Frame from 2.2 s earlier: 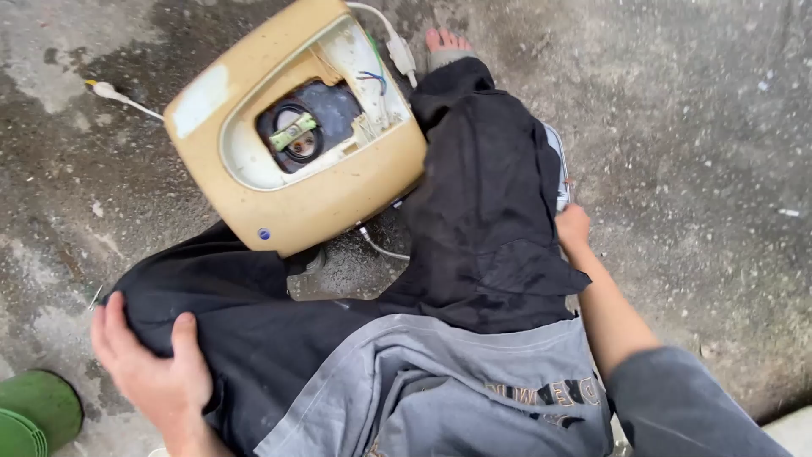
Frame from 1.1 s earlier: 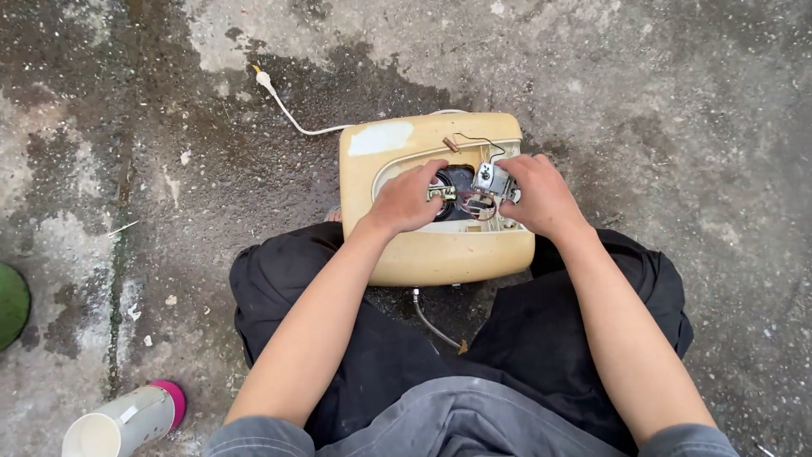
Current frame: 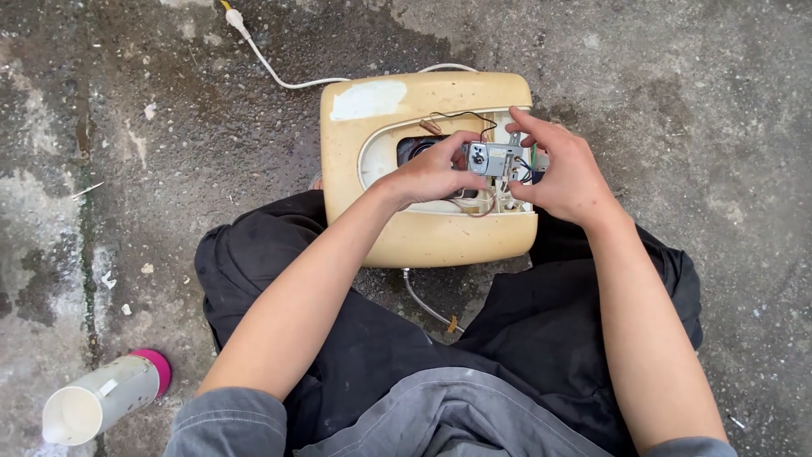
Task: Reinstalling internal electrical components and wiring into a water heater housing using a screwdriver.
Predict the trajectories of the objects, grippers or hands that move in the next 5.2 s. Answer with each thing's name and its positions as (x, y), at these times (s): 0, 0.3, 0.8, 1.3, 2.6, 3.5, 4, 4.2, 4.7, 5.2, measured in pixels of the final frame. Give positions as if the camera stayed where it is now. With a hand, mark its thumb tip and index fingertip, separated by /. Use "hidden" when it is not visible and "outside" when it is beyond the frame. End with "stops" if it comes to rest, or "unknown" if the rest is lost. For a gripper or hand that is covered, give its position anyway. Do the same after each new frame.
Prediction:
metal thermostat assembly with wires and copper probes: (491, 160) (487, 151) (487, 146) (496, 152) (474, 165) (469, 168) (467, 167) (462, 167) (452, 169) (455, 181)
left hand: (486, 186)/(481, 144) (479, 162)/(477, 143) (480, 160)/(475, 140) (448, 142)/(460, 116) (461, 181)/(451, 159) (397, 171)/(399, 165) (413, 152)/(400, 150) (411, 149)/(405, 145) (402, 149)/(411, 147) (433, 152)/(428, 150)
right hand: (514, 190)/(513, 109) (526, 169)/(523, 108) (511, 153)/(513, 124) (514, 151)/(508, 140) (494, 167)/(495, 158) (471, 177)/(462, 150) (473, 174)/(468, 154) (468, 171)/(460, 153) (459, 165)/(444, 141) (460, 168)/(443, 148)

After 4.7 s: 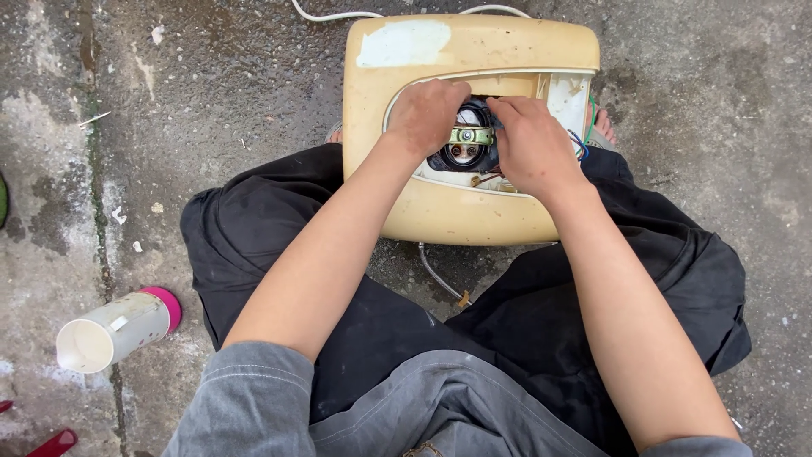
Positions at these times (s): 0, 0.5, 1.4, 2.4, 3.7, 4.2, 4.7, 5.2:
metal thermostat assembly with wires and copper probes: (495, 137) (496, 152) (486, 151) (490, 153) (485, 156) (488, 156) (494, 154) (508, 152)
left hand: (442, 105)/(452, 103) (476, 113)/(470, 110) (466, 111)/(467, 119) (464, 107)/(467, 118) (453, 109)/(450, 120) (453, 117)/(452, 124) (453, 123)/(444, 120) (454, 118)/(439, 113)
right hand: (506, 135)/(493, 104) (506, 138)/(491, 112) (474, 131)/(489, 119) (491, 134)/(487, 128) (490, 137)/(477, 136) (497, 134)/(484, 129) (516, 149)/(495, 133) (564, 163)/(550, 133)

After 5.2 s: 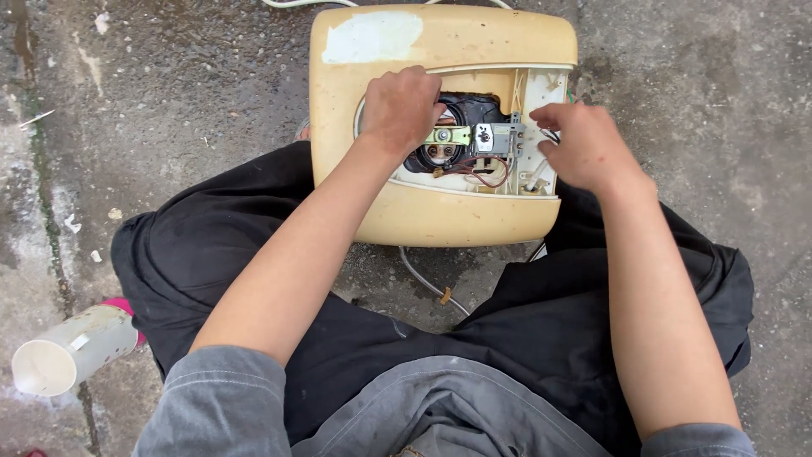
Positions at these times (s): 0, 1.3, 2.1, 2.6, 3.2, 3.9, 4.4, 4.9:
metal thermostat assembly with wires and copper probes: (495, 138) (490, 132) (472, 136) (465, 137) (469, 135) (488, 134) stops
left hand: (438, 103)/(422, 97) (453, 111)/(457, 95) (442, 86)/(434, 87) (438, 86)/(435, 92) (441, 68)/(439, 80) (434, 89)/(440, 86) (438, 92)/(445, 91) (448, 101)/(451, 108)
right hand: (552, 150)/(538, 118) (523, 155)/(523, 116) (478, 108)/(469, 91) (447, 117)/(464, 103) (476, 110)/(476, 94) (504, 104)/(489, 93) (497, 96)/(482, 92) (507, 101)/(489, 91)

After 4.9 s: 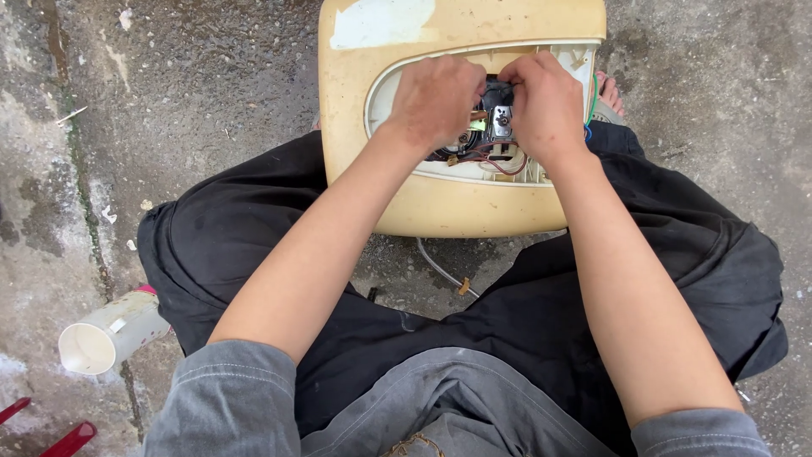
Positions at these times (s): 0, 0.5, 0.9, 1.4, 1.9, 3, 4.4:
left hand: (464, 93)/(467, 100) (449, 82)/(456, 84) (451, 84)/(455, 89) (445, 82)/(451, 81) (462, 93)/(456, 94) (446, 81)/(453, 75) (450, 93)/(461, 93)
right hand: (527, 91)/(507, 81) (585, 87)/(547, 71) (526, 105)/(499, 90) (513, 97)/(499, 78) (507, 98)/(503, 91) (502, 96)/(506, 89) (517, 88)/(493, 82)

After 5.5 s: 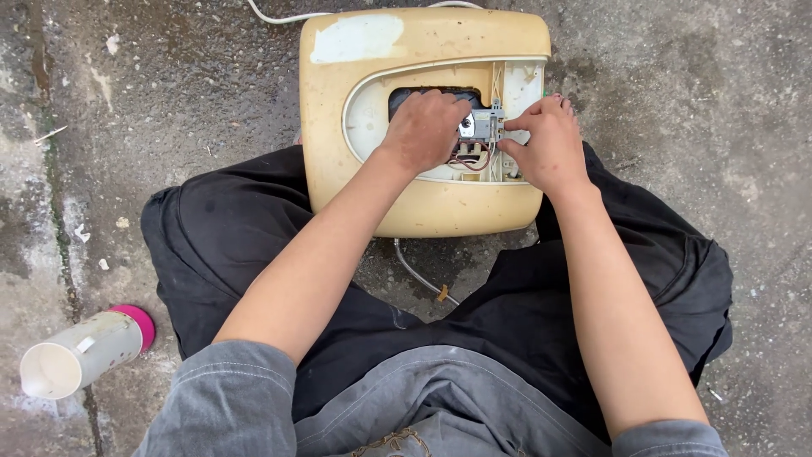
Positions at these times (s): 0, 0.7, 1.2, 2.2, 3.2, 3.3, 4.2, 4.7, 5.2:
left hand: (453, 128)/(461, 110) (361, 88)/(384, 75) (412, 108)/(424, 98) (416, 99)/(426, 91) (413, 100)/(424, 98) (413, 95)/(420, 95) (418, 95)/(426, 98) (418, 93)/(424, 97) (419, 96)/(419, 95)
right hand: (505, 145)/(508, 127) (533, 126)/(505, 90) (481, 124)/(468, 92) (485, 148)/(492, 118) (484, 143)/(492, 95) (484, 145)/(488, 97) (470, 100)/(452, 95) (481, 100)/(458, 100) (474, 100)/(474, 93)

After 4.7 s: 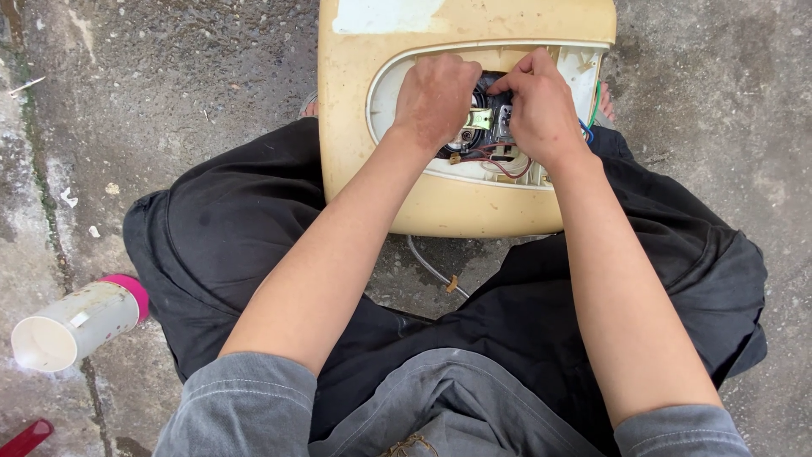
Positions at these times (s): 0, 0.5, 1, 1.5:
left hand: (453, 84)/(458, 88) (452, 86)/(452, 86) (443, 88)/(447, 87) (438, 87)/(445, 74)
right hand: (521, 97)/(496, 95) (514, 97)/(515, 89) (512, 88)/(518, 84) (560, 72)/(535, 63)

